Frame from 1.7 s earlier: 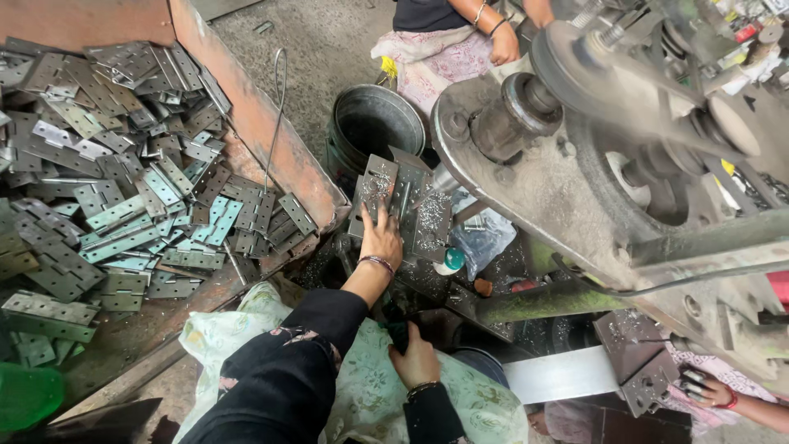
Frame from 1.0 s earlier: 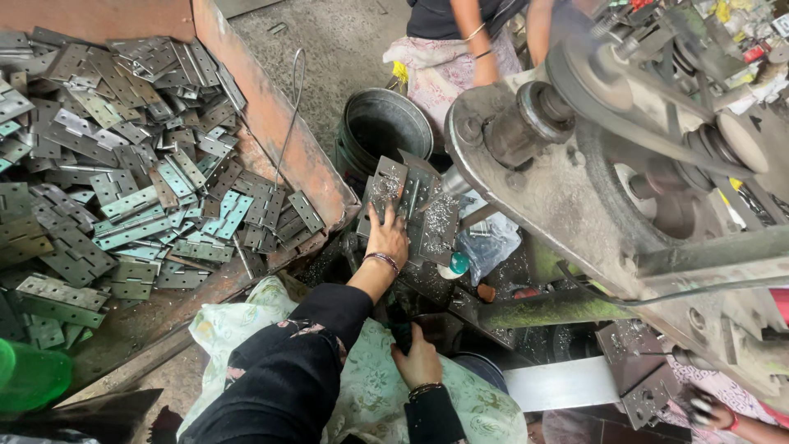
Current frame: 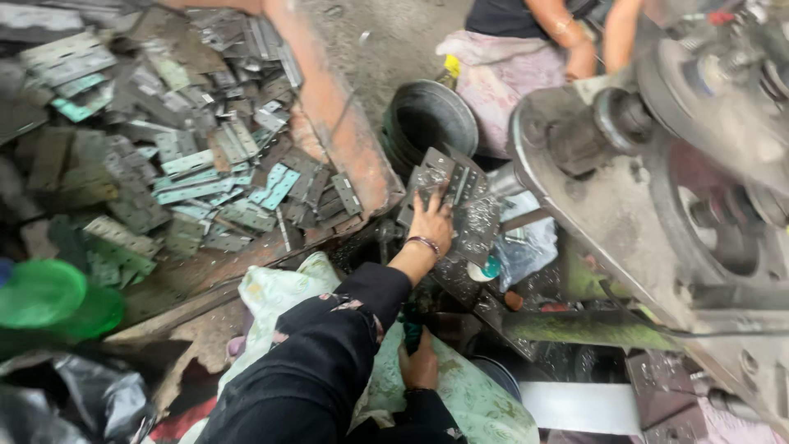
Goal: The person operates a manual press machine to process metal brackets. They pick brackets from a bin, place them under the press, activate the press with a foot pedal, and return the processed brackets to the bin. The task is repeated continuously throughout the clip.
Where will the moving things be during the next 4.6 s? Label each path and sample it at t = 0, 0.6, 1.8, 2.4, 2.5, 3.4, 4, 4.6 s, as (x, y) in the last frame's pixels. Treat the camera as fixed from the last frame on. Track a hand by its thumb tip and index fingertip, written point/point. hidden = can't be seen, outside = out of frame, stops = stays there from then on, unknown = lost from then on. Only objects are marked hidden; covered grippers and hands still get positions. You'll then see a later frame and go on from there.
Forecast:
dark steel hinge: (461, 187) (302, 220) hidden hidden hidden hidden hidden hidden
grey steel hinge: hidden hidden hidden (282, 199) (269, 198) (447, 194) (449, 196) (451, 188)
machine lever with dark green grip: (412, 335) (433, 330) (431, 328) (427, 331) (424, 331) (421, 323) (401, 339) (401, 337)
left hand: (449, 228)/(446, 210) (290, 217)/(290, 201) (322, 199)/(319, 193) (279, 213)/(278, 189) (268, 215)/(266, 190) (417, 249)/(418, 234) (426, 241)/(424, 227) (425, 231)/(426, 219)
right hand: (403, 343)/(426, 326) (422, 338)/(444, 318) (420, 338)/(442, 317) (416, 341)/(438, 322) (413, 341)/(434, 322) (407, 334)/(432, 312) (389, 350)/(413, 327) (389, 353)/(413, 331)

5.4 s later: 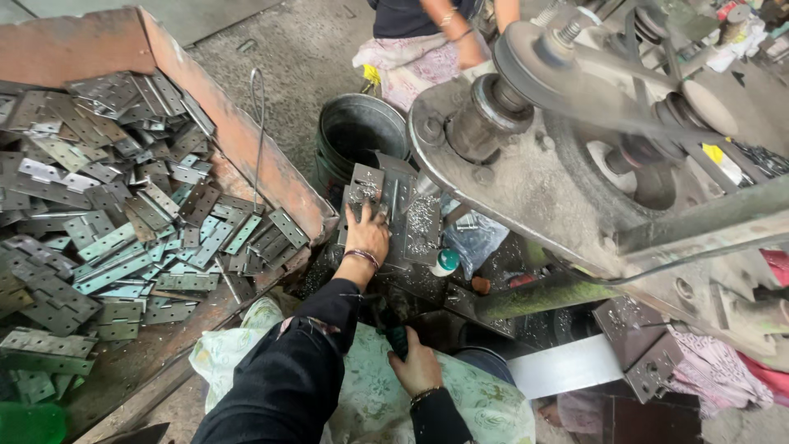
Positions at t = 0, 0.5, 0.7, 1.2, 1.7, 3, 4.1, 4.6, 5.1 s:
grey steel hinge: (397, 201) (398, 202) (395, 202) (386, 228) (417, 259) (393, 212) (391, 202) (394, 199) (396, 192)
machine lever with dark green grip: (398, 340) (385, 354) (393, 341) (396, 337) (411, 356) (386, 349) (383, 343) (389, 342) (399, 332)
left hand: (383, 234)/(382, 223) (387, 227)/(383, 215) (384, 232)/(380, 220) (371, 278)/(373, 262) (389, 251)/(396, 239) (386, 258)/(384, 247) (388, 237)/(382, 226) (385, 228)/(381, 220) (391, 231)/(385, 221)
right hand: (390, 357)/(409, 328) (379, 364)/(397, 336) (384, 356)/(405, 328) (388, 350)/(407, 324) (421, 288)/(433, 273) (385, 364)/(399, 332) (379, 352)/(399, 323) (382, 354)/(400, 326) (391, 347)/(409, 319)

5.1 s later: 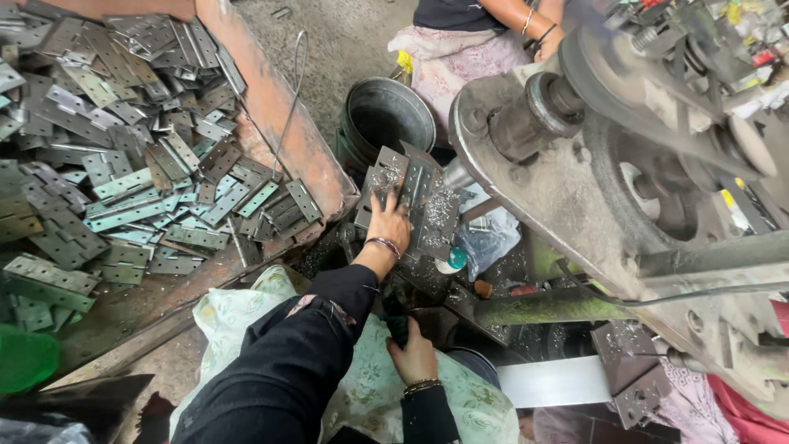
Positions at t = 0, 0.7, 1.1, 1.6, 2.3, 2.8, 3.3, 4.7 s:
grey steel hinge: (418, 190) (383, 197) (251, 239) hidden hidden hidden hidden hidden
dark grey steel hinge: hidden hidden hidden hidden (223, 243) (220, 249) (318, 201) (417, 184)
left hand: (408, 228)/(402, 217) (375, 210)/(372, 201) (252, 255)/(240, 233) (249, 256)/(243, 231) (236, 271)/(222, 244) (223, 255)/(198, 243) (305, 213)/(296, 177) (398, 241)/(394, 232)

